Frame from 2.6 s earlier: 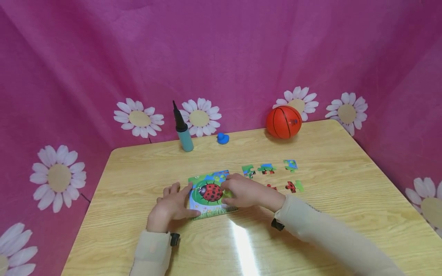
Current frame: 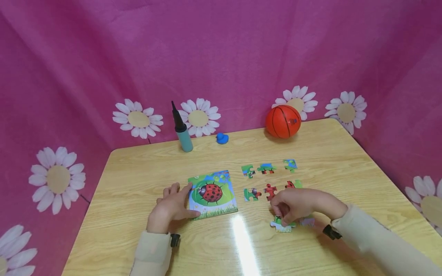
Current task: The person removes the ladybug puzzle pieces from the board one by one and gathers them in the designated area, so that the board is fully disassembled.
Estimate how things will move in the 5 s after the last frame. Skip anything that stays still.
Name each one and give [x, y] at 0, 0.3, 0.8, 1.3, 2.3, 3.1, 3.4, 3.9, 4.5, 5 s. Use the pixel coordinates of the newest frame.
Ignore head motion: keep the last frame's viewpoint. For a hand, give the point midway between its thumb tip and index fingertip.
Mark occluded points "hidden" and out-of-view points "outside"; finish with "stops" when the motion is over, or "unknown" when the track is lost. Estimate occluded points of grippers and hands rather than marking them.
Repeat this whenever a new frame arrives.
pale blue and green jigsaw corner piece: [198, 208] [198, 208] [198, 208] [198, 208] [198, 208] [196, 207] [196, 206] [200, 205] [240, 217] [253, 231]
right hand: [282, 218] [281, 218] [281, 217] [264, 203] [212, 200] [200, 202] [201, 200] [204, 198] [239, 208] [253, 220]

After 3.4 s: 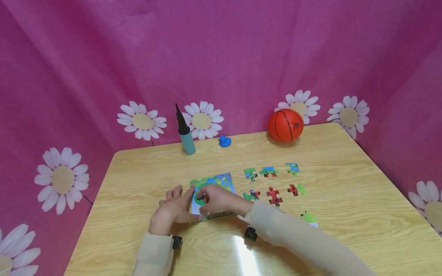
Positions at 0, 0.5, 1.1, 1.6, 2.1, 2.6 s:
pale blue and green jigsaw corner piece: [198, 209] [202, 207] [242, 219] [256, 234] stops
right hand: [203, 202] [207, 200] [242, 211] [256, 223] [255, 221] [257, 210]

